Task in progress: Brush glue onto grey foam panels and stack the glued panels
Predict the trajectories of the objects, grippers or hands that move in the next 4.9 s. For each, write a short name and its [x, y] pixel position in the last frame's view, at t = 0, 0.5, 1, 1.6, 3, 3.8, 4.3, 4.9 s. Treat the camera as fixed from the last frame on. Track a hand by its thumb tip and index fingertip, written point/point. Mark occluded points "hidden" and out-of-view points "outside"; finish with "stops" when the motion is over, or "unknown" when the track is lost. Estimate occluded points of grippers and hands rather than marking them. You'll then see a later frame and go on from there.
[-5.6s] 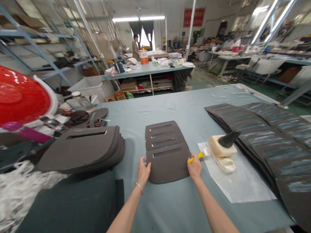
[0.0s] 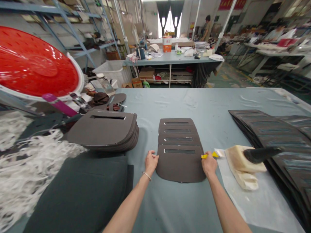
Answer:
yellow-handled glue brush: [212, 155] [213, 155] [211, 154] [212, 155] [209, 152] [171, 170] [150, 175] [216, 174]
grey slotted foam panel: [180, 163] [181, 163] [180, 163] [181, 163] [180, 165] [129, 148] stops
dark green fabric piece: [85, 192] [85, 192] [85, 192] [85, 192] [85, 192] [64, 205] [92, 201] [179, 180]
left hand: [157, 156]/[155, 152] [158, 156]/[155, 152] [158, 156]/[156, 153] [158, 157]/[157, 153] [158, 157]/[156, 154] [108, 195]/[109, 193] [86, 191]/[60, 192] [157, 177]/[156, 172]
right hand: [204, 155]/[205, 155] [204, 156]/[205, 155] [205, 157]/[205, 156] [206, 158]/[205, 155] [204, 157]/[203, 155] [160, 179]/[164, 175] [138, 185]/[143, 179] [209, 180]/[206, 174]

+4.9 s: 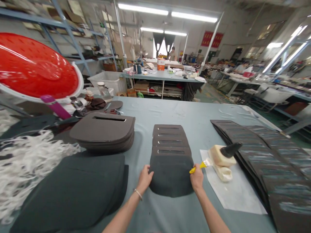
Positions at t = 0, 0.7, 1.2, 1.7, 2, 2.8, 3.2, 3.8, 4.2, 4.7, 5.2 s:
yellow-handled glue brush: [200, 166] [192, 157] [98, 122] [79, 106] [114, 111] [40, 135] [117, 146] [104, 118] [80, 110] [129, 123] [105, 125]
dark green fabric piece: [171, 175] [172, 168] [173, 172] stops
left hand: [152, 172]/[151, 167] [143, 164]/[143, 158] [87, 141]/[86, 132] [84, 141]/[83, 132] [81, 139]/[83, 132] [56, 118]/[66, 114] [64, 127]/[74, 124] [77, 128]/[81, 126] [77, 128]/[81, 125] [82, 129]/[84, 127] [108, 122]/[111, 124]
right hand: [195, 172]/[193, 168] [188, 157]/[187, 154] [92, 120]/[101, 120] [74, 105]/[80, 106] [112, 109]/[115, 113] [35, 133]/[42, 133] [112, 143]/[120, 143] [101, 115]/[107, 118] [78, 108]/[82, 110] [123, 121]/[130, 120] [98, 124]/[105, 123]

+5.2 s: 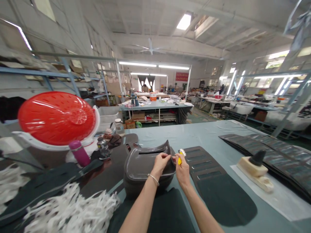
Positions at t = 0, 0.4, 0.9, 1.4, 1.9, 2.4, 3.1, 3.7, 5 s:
yellow-handled glue brush: [180, 157] [182, 159] [176, 163] [226, 177] [256, 185] [246, 182] [245, 180] stops
grey slotted foam panel: [152, 161] [167, 155] [144, 153] [202, 180] [233, 203] [227, 199] [228, 197] [229, 196] [230, 195]
left hand: [171, 154]/[169, 157] [168, 155]/[166, 157] [132, 149]/[134, 143] [202, 172]/[203, 168] [219, 203]/[215, 209] [212, 198]/[207, 194] [212, 198]/[207, 193] [213, 198]/[209, 195] [211, 200]/[208, 196]
right hand: [177, 157]/[175, 155] [176, 159]/[174, 158] [169, 166]/[169, 166] [221, 174]/[220, 173] [250, 188]/[250, 187] [241, 184]/[240, 183] [241, 183]/[240, 181] stops

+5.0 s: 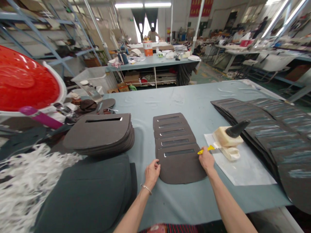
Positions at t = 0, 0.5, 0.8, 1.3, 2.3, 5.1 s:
yellow-handled glue brush: [208, 149] [207, 149] [207, 148] [210, 148] [154, 168] [129, 144]
grey slotted foam panel: [181, 163] [181, 164] [182, 163] [181, 166] [75, 177] [75, 177]
dark green fabric piece: [87, 193] [87, 193] [87, 193] [87, 193] [113, 190] hidden
left hand: [159, 166]/[159, 162] [159, 166]/[159, 161] [159, 166]/[160, 161] [157, 165]/[158, 160] [87, 193]/[74, 190] [62, 174]/[68, 168]
right hand: [202, 153]/[202, 150] [202, 153]/[202, 150] [202, 153]/[202, 151] [203, 153]/[203, 150] [143, 179]/[147, 176] [117, 140]/[126, 136]

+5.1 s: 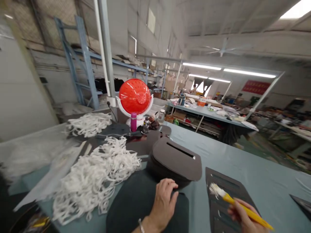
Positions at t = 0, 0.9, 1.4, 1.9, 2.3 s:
yellow-handled glue brush: [238, 206] [183, 142] [215, 183] [164, 164] [196, 163]
left hand: [177, 193]/[180, 189] [164, 165]/[168, 159] [167, 166]/[170, 161] [159, 146]/[162, 148] [168, 150]/[169, 150]
right hand: [224, 191]/[225, 190] [184, 141]/[182, 143] [217, 179]/[213, 181] [166, 164]/[166, 164] [200, 165]/[202, 166]

